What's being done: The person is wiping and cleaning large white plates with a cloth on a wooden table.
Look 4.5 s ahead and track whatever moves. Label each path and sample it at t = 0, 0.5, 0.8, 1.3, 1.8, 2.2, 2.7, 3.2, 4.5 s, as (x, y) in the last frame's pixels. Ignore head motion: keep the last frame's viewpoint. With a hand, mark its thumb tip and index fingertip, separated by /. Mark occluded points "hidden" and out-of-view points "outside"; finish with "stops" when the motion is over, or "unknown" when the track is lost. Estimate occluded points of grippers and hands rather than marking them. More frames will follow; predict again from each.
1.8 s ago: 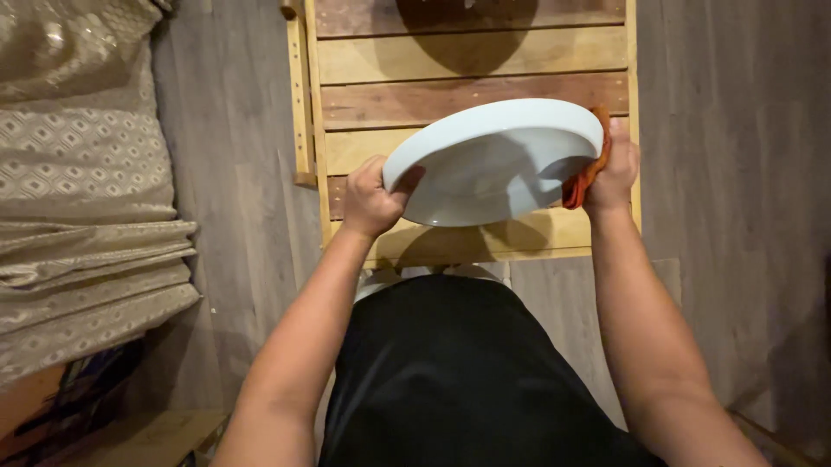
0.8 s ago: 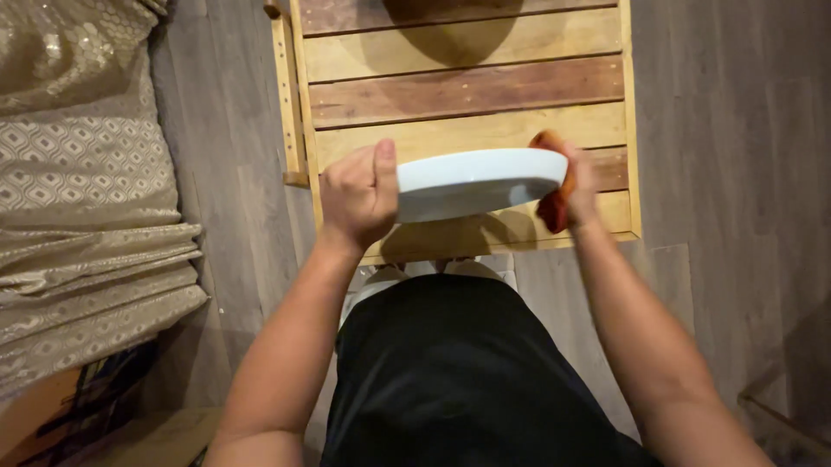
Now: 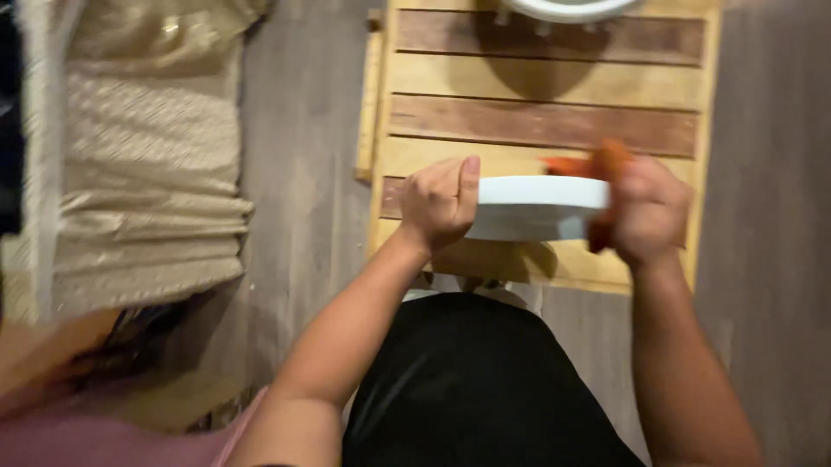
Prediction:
large white plate: (526, 208) (514, 210) (508, 205) (517, 200) (498, 211) (503, 200) (509, 217) (519, 204) (500, 200)
orange cloth: (601, 182) (553, 159) (520, 143) (601, 170) (523, 157) (600, 183) (534, 175) (574, 165) (535, 153)
left hand: (472, 160)/(463, 187) (465, 163)/(461, 189) (462, 153)/(459, 178) (430, 165)/(435, 189) (417, 170)/(423, 195) (396, 175)/(403, 195) (498, 169)/(501, 173) (461, 155)/(459, 187) (447, 156)/(452, 181)
right hand: (623, 169)/(589, 174) (573, 142)/(566, 158) (523, 153)/(534, 156) (626, 131)/(588, 139) (510, 173)/(529, 163) (629, 136)/(591, 162) (523, 182)/(552, 190) (601, 145)/(574, 157) (520, 162)/(511, 159)

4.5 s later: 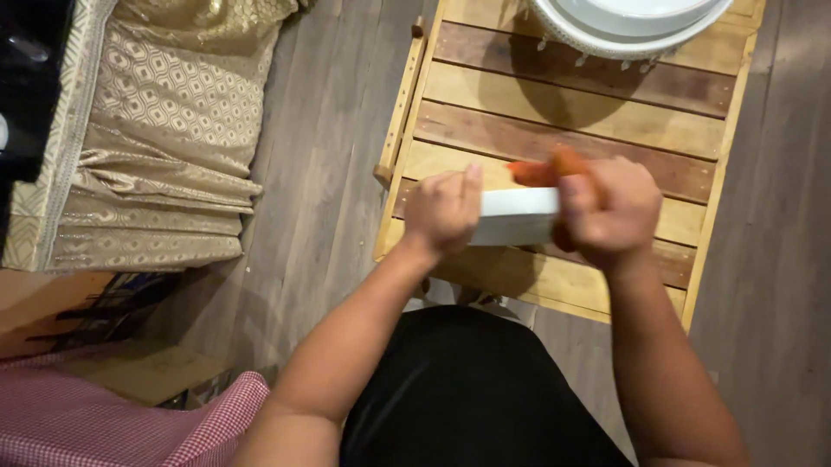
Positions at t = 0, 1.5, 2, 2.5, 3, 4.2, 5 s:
large white plate: (519, 217) (524, 213) (525, 227) (543, 220) (518, 217) (518, 206) (537, 218)
orange cloth: (561, 175) (621, 210) (565, 200) (600, 203) (607, 212) (617, 220) (626, 230)
left hand: (473, 167)/(473, 192) (449, 156)/(445, 180) (520, 175)/(521, 194) (502, 156)/(492, 189) (440, 156)/(429, 192) (424, 147)/(418, 182) (488, 156)/(468, 192)
right hand: (546, 182)/(536, 178) (655, 167)/(612, 178) (559, 201)/(576, 210) (618, 169)/(590, 189) (621, 186)/(576, 195) (651, 195)/(609, 192) (643, 200)/(613, 206)

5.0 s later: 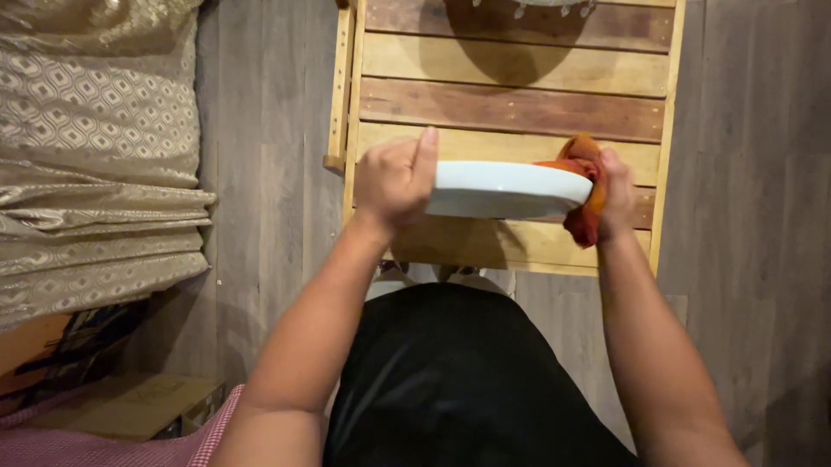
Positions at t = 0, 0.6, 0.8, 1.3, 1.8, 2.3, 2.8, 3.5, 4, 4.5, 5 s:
large white plate: (493, 189) (469, 186) (483, 197) (458, 201) (464, 215) (467, 211) (465, 215) stops
orange cloth: (583, 185) (500, 156) (546, 181) (551, 222) (524, 255) (525, 237) (478, 168) (476, 197) (461, 212) (494, 170) (393, 170)
left hand: (431, 134)/(418, 174) (451, 132)/(448, 156) (432, 140)/(427, 169) (368, 138)/(333, 135) (382, 207)/(379, 166) (389, 188)/(408, 185) (385, 195)/(402, 192) (387, 191)/(399, 201) (385, 191)/(397, 200) (381, 191)/(400, 199) (368, 189)/(400, 195)
right hand: (596, 153)/(567, 164) (491, 167)/(511, 160) (538, 185)/(537, 182) (587, 205)/(549, 200) (538, 253)/(544, 257) (540, 211)/(544, 228) (487, 184)/(497, 171) (477, 219)/(475, 210) (462, 236)/(459, 230) (495, 167)/(497, 161) (398, 188)/(395, 180)

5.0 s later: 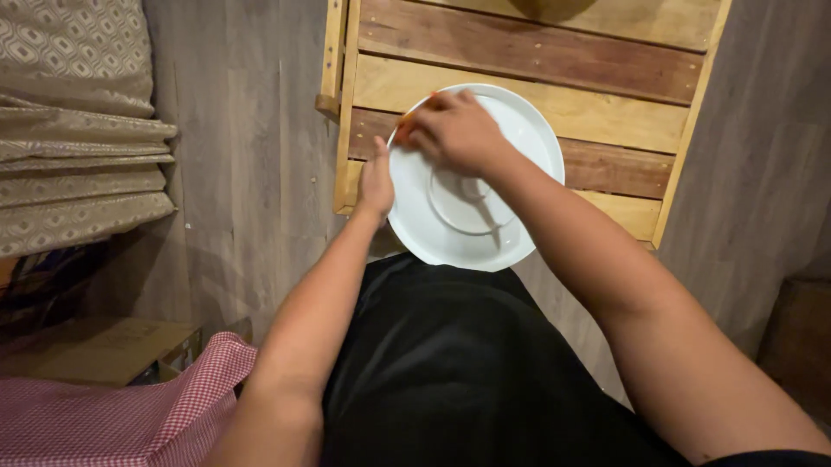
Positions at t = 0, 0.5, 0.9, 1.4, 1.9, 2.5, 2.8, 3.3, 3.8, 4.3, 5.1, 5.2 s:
large white plate: (475, 179) (479, 171) (512, 128) (531, 165) (557, 132) (380, 218) (258, 291) (87, 445) outside outside outside outside
orange cloth: (413, 122) (556, 208) (466, 226) (581, 113) (569, 181) (562, 154) (560, 142) stops
left hand: (371, 139)/(404, 146) (390, 135)/(405, 164) (421, 101)/(452, 113) (500, 134)/(480, 146) (514, 209)/(520, 183) (353, 371)/(271, 346) (140, 446)/(127, 397) outside outside outside outside outside
right hand: (412, 142)/(407, 132) (551, 187)/(566, 195) (476, 200)/(480, 205) (650, 67)/(634, 68) (666, 91)/(609, 85) (494, 171)/(444, 129) (357, 264)/(318, 226) (76, 446)/(36, 413) outside outside outside outside

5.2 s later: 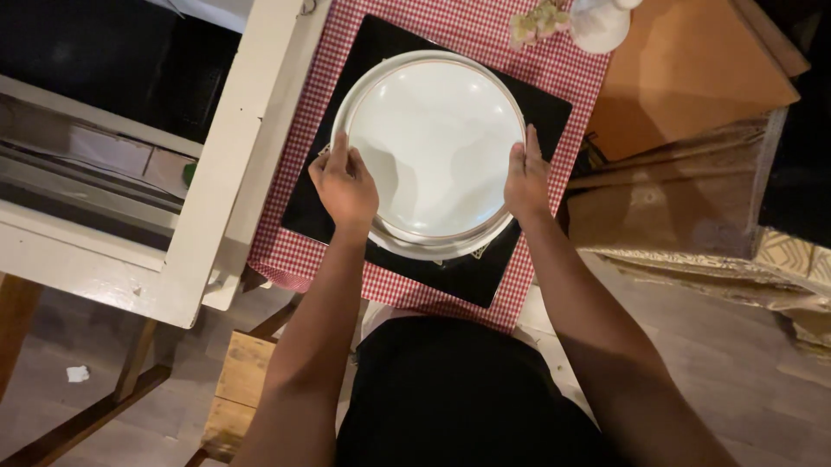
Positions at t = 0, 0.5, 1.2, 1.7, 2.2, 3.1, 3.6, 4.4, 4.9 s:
left hand: (354, 153)/(343, 133) (349, 156)/(337, 135) (527, 235)/(532, 208) (662, 456)/(680, 444) outside outside outside outside outside
right hand: (517, 141)/(532, 126) (513, 144)/(530, 123) (592, 263)/(586, 239) outside outside outside outside outside outside

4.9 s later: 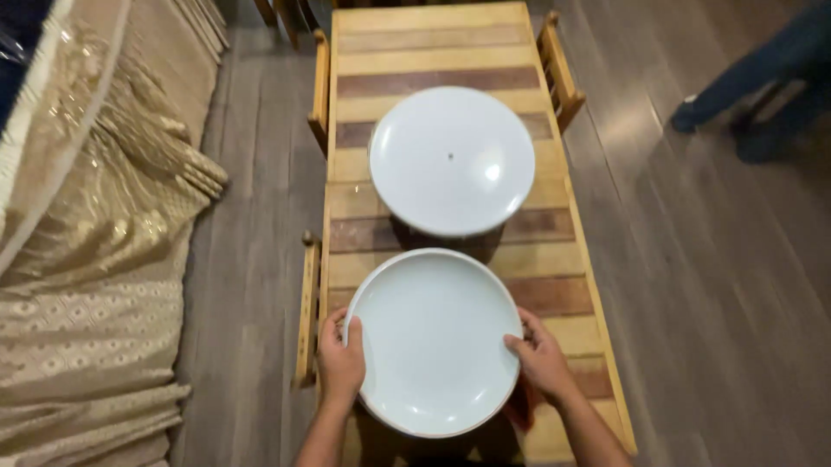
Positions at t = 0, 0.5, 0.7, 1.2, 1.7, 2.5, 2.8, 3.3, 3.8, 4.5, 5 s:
orange cloth: (525, 405) (525, 405) (525, 405) (537, 383) (561, 364) (444, 375) (510, 366) (437, 380) (414, 382) (423, 370) (483, 337)
large white plate: (432, 342) (416, 376) (417, 378) (425, 378) (472, 368) stops
left hand: (355, 319)/(351, 311) (345, 363)/(340, 358) (346, 368)/(342, 363) (355, 367)/(349, 364) (403, 377)/(396, 373) (398, 375)/(391, 357) (404, 375)/(394, 356) stops
right hand: (510, 343)/(515, 309) (491, 373)/(490, 350) (495, 375)/(489, 354) (519, 392)/(531, 357) (558, 365)/(560, 345) (427, 410)/(417, 386) (510, 397)/(493, 374) (453, 392)/(449, 363) (415, 369)/(425, 332) (436, 392)/(410, 366) (488, 361)/(473, 331)

